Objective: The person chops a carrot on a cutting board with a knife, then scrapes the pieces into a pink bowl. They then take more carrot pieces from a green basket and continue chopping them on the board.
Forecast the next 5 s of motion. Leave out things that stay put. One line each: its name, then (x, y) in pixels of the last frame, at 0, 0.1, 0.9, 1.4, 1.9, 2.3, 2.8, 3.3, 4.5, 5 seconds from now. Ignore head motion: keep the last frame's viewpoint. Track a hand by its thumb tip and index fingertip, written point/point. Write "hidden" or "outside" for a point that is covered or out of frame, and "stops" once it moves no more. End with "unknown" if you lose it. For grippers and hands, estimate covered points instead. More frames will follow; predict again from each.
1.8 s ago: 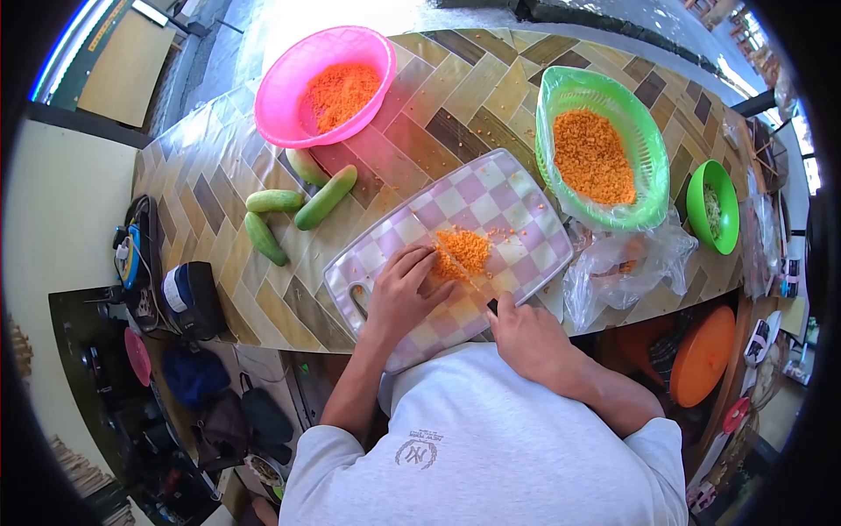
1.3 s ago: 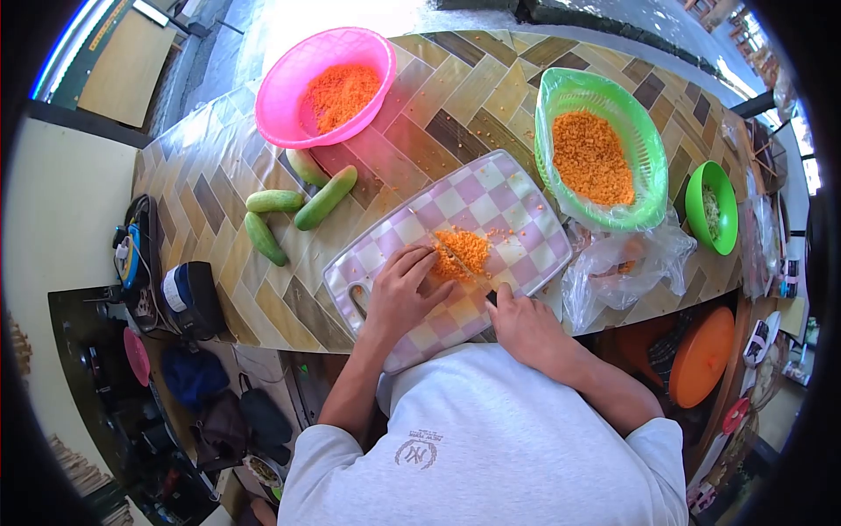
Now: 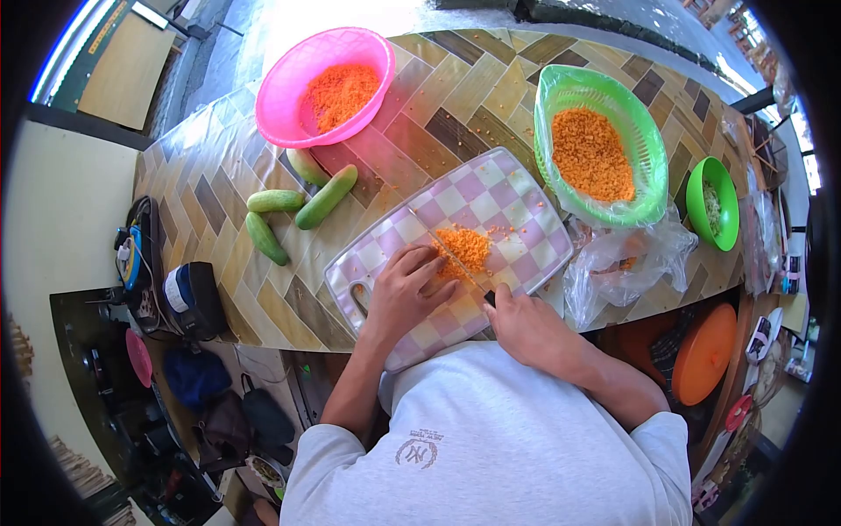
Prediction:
left hand: (451, 284)/(442, 261) (452, 283)/(442, 260) (451, 282)/(441, 260) (451, 285)/(442, 262) (448, 286)/(440, 264) (449, 284)/(441, 262) (439, 286)/(434, 258) (413, 268)/(418, 256) (415, 266)/(416, 257) (407, 259)/(407, 250)
right hand: (487, 309)/(504, 303) (488, 308)/(504, 303) (500, 304)/(518, 299) (503, 294)/(521, 286) (495, 297)/(516, 291) (495, 293)/(516, 290) (484, 301)/(506, 298) (480, 305)/(502, 301) (497, 302)/(518, 299) (482, 303)/(505, 300)

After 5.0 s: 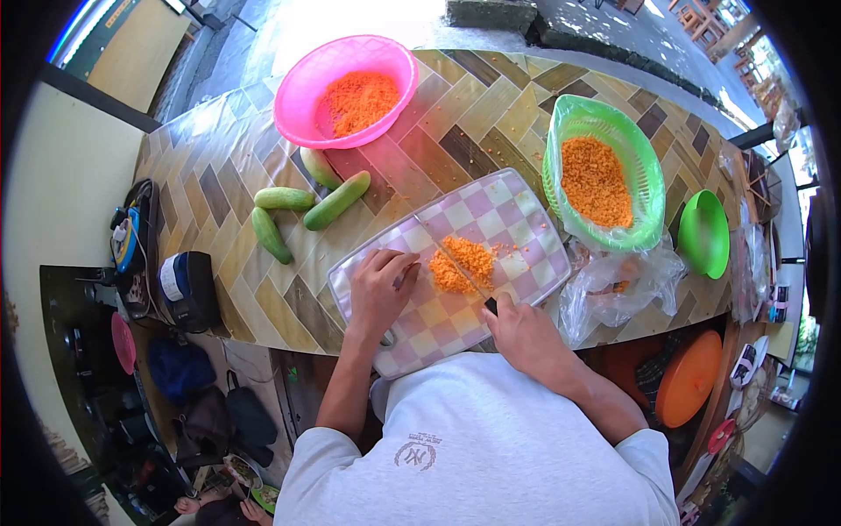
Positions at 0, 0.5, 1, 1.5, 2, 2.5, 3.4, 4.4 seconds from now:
left hand: (413, 268)/(414, 258) (418, 268)/(420, 257) (424, 273)/(433, 255) (426, 272)/(434, 255) (429, 273)/(433, 256) (431, 275)/(432, 257) (424, 273)/(426, 265) (420, 269)/(421, 263)

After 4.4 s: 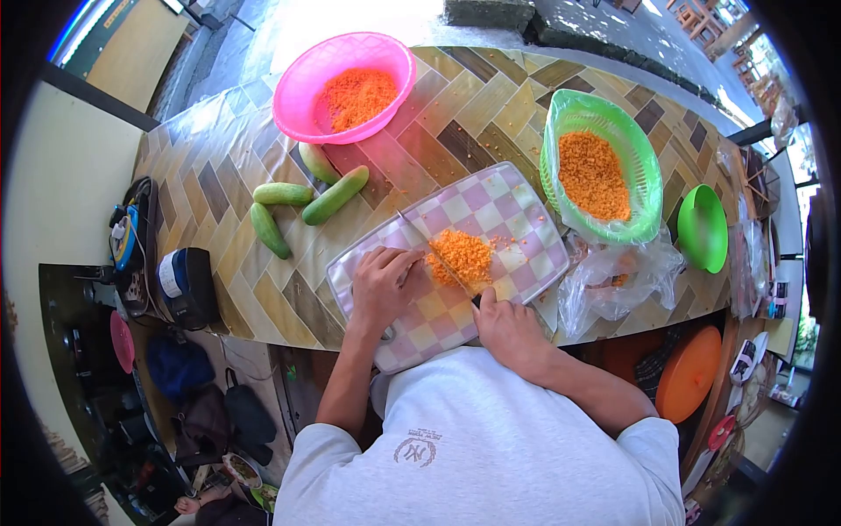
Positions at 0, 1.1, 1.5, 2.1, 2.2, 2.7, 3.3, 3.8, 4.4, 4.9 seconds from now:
kitchen knife with black and tan handle: (455, 276) (452, 276) (449, 279) (449, 282) (449, 283) (447, 278) (449, 281) (447, 284) (442, 284) (442, 292)
left hand: (419, 262)/(419, 256) (418, 268)/(417, 256) (427, 283)/(417, 260) (419, 274)/(410, 256) (418, 274)/(409, 256) (412, 273)/(406, 256) (412, 272)/(406, 255) (411, 268)/(404, 254) stops
right hand: (475, 312)/(494, 309) (470, 308)/(490, 307) (465, 315)/(486, 311) (465, 317)/(487, 314) (466, 317)/(486, 312) (465, 311)/(485, 309) (468, 318)/(488, 310) (462, 318)/(482, 313) (462, 316)/(483, 311) (462, 324)/(484, 316)

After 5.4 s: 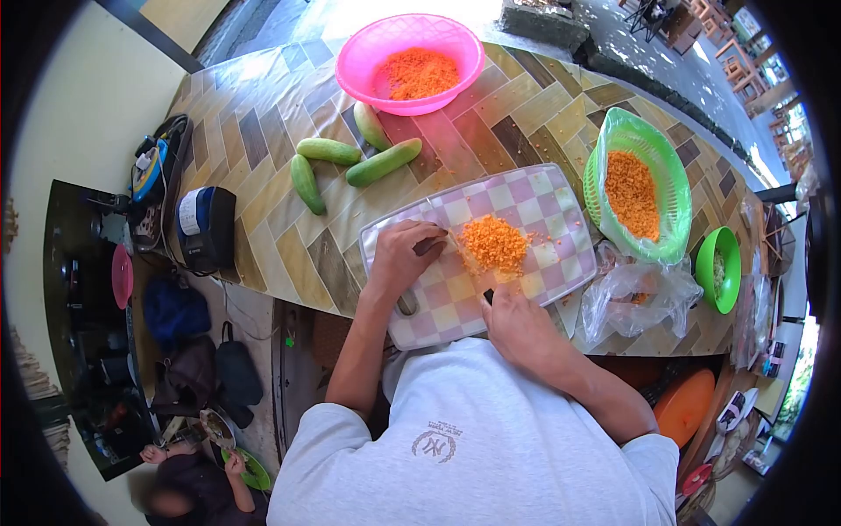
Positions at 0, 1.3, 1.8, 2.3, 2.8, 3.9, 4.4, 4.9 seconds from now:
kitchen knife with black and tan handle: (473, 271) (489, 259) (474, 281) (493, 258) (496, 255) (503, 245) stops
left hand: (440, 246)/(440, 234) (462, 254)/(462, 248) (437, 236)/(435, 230) (450, 242)/(458, 238) (461, 269)/(475, 263) (468, 277)/(485, 270) stops
right hand: (485, 304)/(503, 301) (507, 289)/(524, 286) (499, 315)/(511, 301) (517, 299)/(528, 291) (517, 292)/(533, 291) (527, 280)/(538, 260) (529, 277)/(541, 264) (533, 266)/(546, 260)

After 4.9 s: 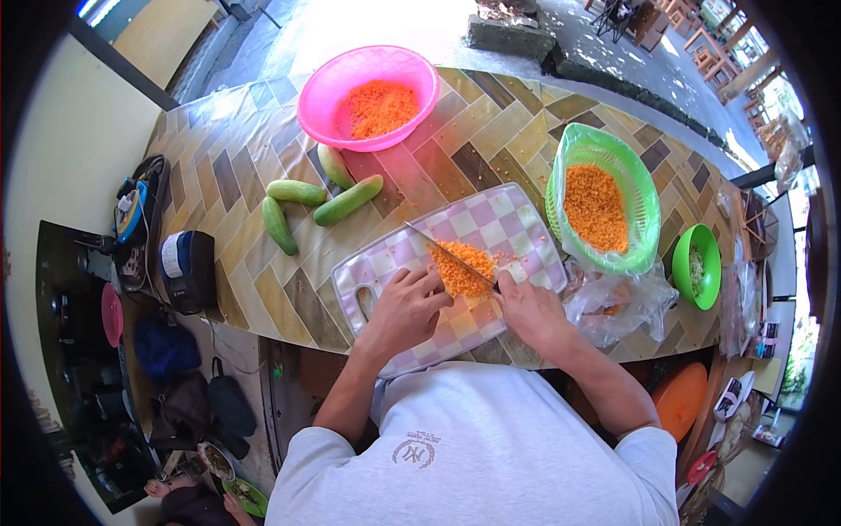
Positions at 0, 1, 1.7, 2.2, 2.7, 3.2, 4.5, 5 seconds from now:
kitchen knife with black and tan handle: (468, 267) (485, 263) (490, 265) (490, 267) (496, 262) (484, 278) (468, 282) (462, 288)
left hand: (433, 308)/(449, 305) (419, 285)/(424, 281) (432, 292)/(440, 280) (441, 290)/(442, 284) (429, 284)/(437, 276) (427, 289)/(436, 283) (421, 292)/(430, 281) (426, 287)/(432, 276)
right hand: (497, 291)/(510, 283) (515, 293)/(528, 286) (517, 301)/(531, 296) (513, 302)/(526, 297) (516, 292)/(531, 289) (494, 313)/(510, 312) (480, 318)/(497, 319) (476, 319)/(492, 317)

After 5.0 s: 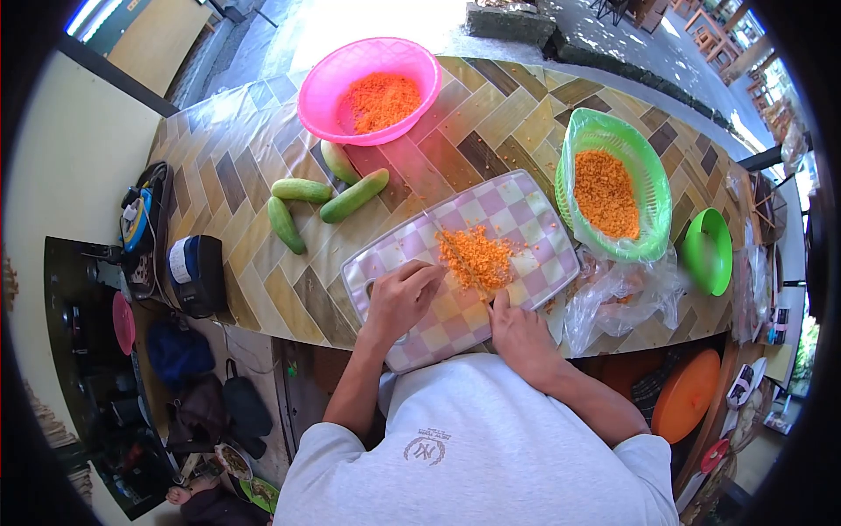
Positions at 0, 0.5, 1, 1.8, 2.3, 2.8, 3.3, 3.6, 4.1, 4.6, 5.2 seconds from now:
kitchen knife with black and tan handle: (473, 280) (471, 280) (495, 259) (514, 300) (532, 317) (542, 320) (542, 310) (540, 310) (542, 301) (551, 311) (545, 323)
left hand: (437, 281)/(443, 270) (450, 287)/(445, 285) (449, 287)/(465, 274) (467, 278)/(487, 248) (514, 303)/(512, 264) (471, 242)/(476, 219) (476, 253)/(486, 217) (483, 245)/(489, 220) (432, 281)/(422, 252) (374, 310)/(352, 293) (364, 291)/(349, 272)
right hand: (489, 311)/(505, 309) (487, 316)/(504, 314) (508, 304)/(504, 307) (541, 349)/(547, 327) (549, 358)/(556, 332) (567, 363)/(564, 344) (565, 353)/(553, 347) (561, 353)/(549, 346) (560, 345)/(550, 335) (578, 356)/(573, 331) (569, 367)/(566, 341)

